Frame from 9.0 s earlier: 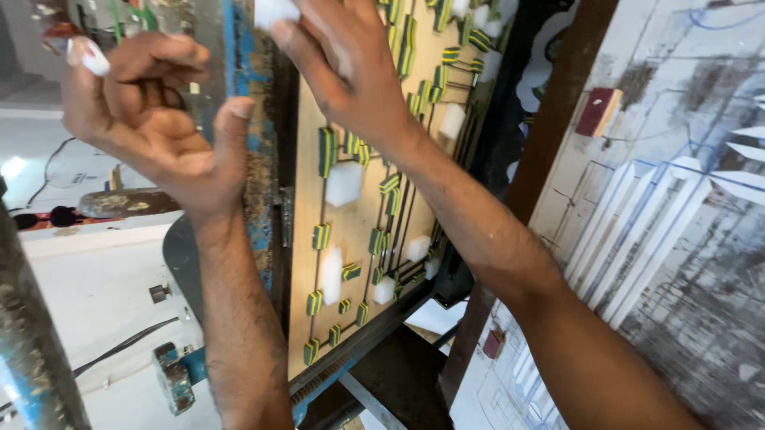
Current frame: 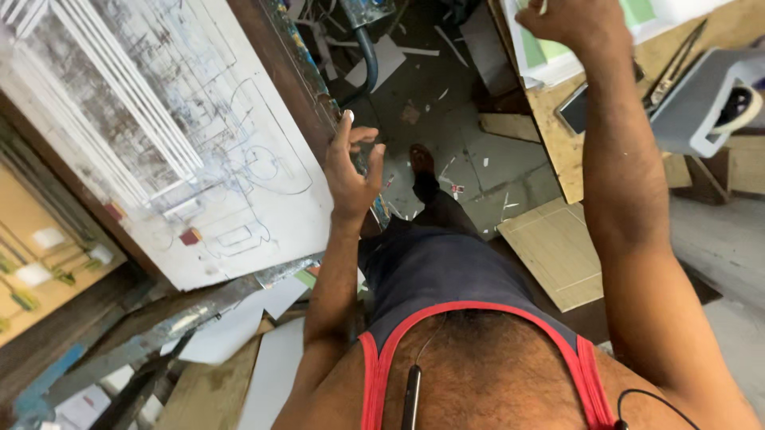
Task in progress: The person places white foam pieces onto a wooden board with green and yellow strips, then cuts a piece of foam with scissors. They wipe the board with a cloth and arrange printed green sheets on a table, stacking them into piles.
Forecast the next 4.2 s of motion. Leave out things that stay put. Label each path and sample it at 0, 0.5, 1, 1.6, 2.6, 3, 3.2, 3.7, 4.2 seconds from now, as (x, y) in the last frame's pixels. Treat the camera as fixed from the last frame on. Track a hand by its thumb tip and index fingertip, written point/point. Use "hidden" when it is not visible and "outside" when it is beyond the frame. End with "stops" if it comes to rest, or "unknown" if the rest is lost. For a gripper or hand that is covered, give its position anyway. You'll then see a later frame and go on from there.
green printed sheet: (633, 12) (633, 12) (606, 13) (574, 15) outside outside outside (207, 73) (117, 107)
left hand: (381, 144)/(348, 113) (384, 144)/(359, 112) (384, 149)/(366, 120) (386, 143)/(371, 114) (507, 45)/outside outside outside (148, 196)/(64, 202) (138, 219)/(76, 254)

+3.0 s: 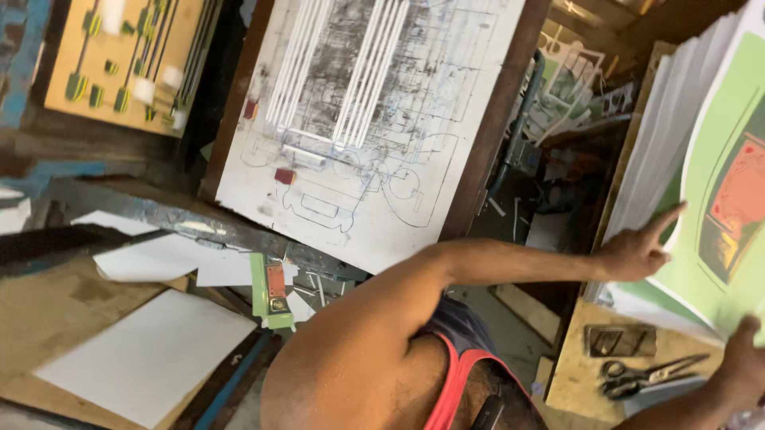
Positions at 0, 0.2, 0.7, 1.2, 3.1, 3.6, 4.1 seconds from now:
green printed sheet: (729, 197) (694, 202) (448, 132) (339, 90) (291, 126) stops
left hand: (667, 251)/(682, 185) (622, 157)/(643, 81) (302, 135)/(259, 89) (260, 136)/(198, 115) (215, 169)/(160, 161) unknown

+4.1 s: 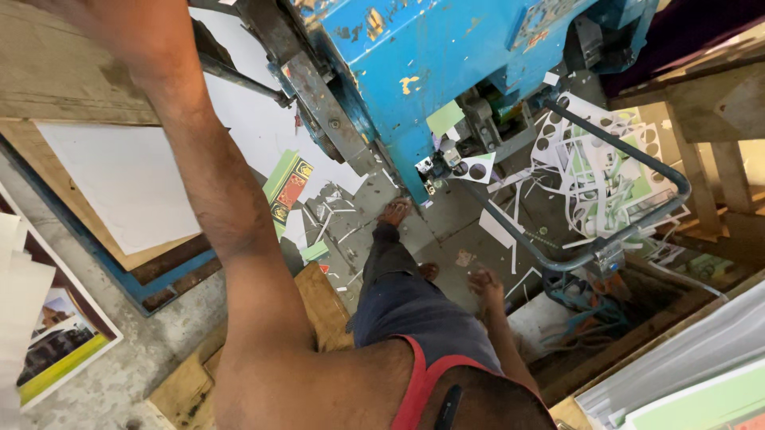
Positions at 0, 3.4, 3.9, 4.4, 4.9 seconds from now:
right hand: (479, 256)/(474, 250) (599, 280)/(608, 275) (600, 276)/(609, 270) (663, 295)/(649, 243) (659, 349)/(657, 299)

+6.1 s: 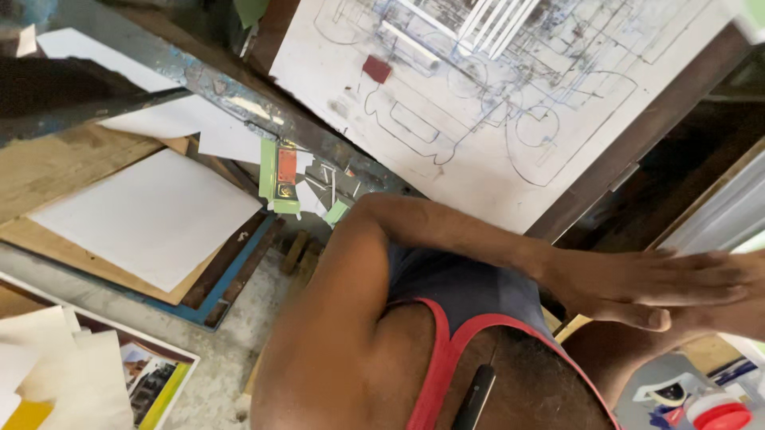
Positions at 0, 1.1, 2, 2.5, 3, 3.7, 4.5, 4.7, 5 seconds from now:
stack of green printed sheets: (735, 221) (735, 221) (735, 221) (735, 221) (735, 221) (746, 254) (748, 222) outside outside
left hand: (673, 320)/(753, 293) (629, 260)/(680, 242) (588, 295)/(629, 257) (646, 212)/(641, 209) (671, 197)/(641, 195) outside outside outside outside
right hand: outside (701, 289)/(758, 262) (674, 290)/(700, 234) (593, 317)/(586, 297) (666, 365)/(658, 356) (757, 369)/(748, 381) outside outside outside

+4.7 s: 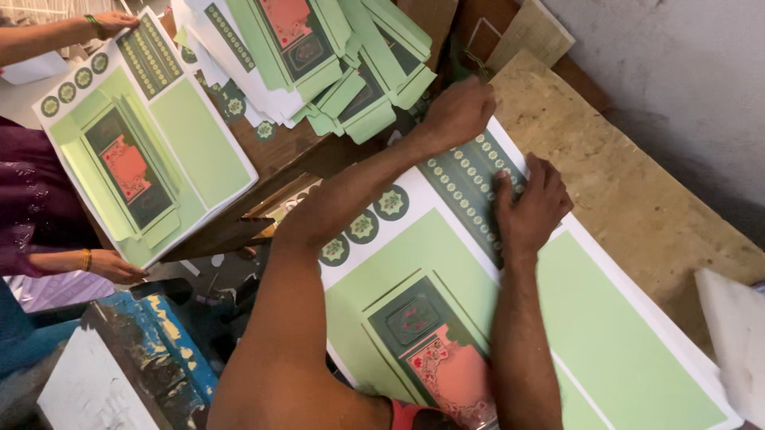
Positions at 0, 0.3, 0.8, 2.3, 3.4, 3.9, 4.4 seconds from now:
stack of green printed sheets: (490, 293) (501, 301) (498, 288) (533, 306) (533, 296) (537, 300) (533, 293)
left hand: (501, 100)/(490, 107) (536, 114)/(493, 148) (530, 169)/(498, 153) (493, 117)/(478, 117) (514, 175)/(486, 151) (495, 181)/(477, 133) (474, 68)/(482, 113)
right hand: (505, 173)/(533, 154) (515, 170)/(523, 164) (518, 184)/(523, 161) (595, 227)/(539, 201) (583, 223)/(534, 197) (580, 213)/(532, 188) (562, 181)/(527, 162)

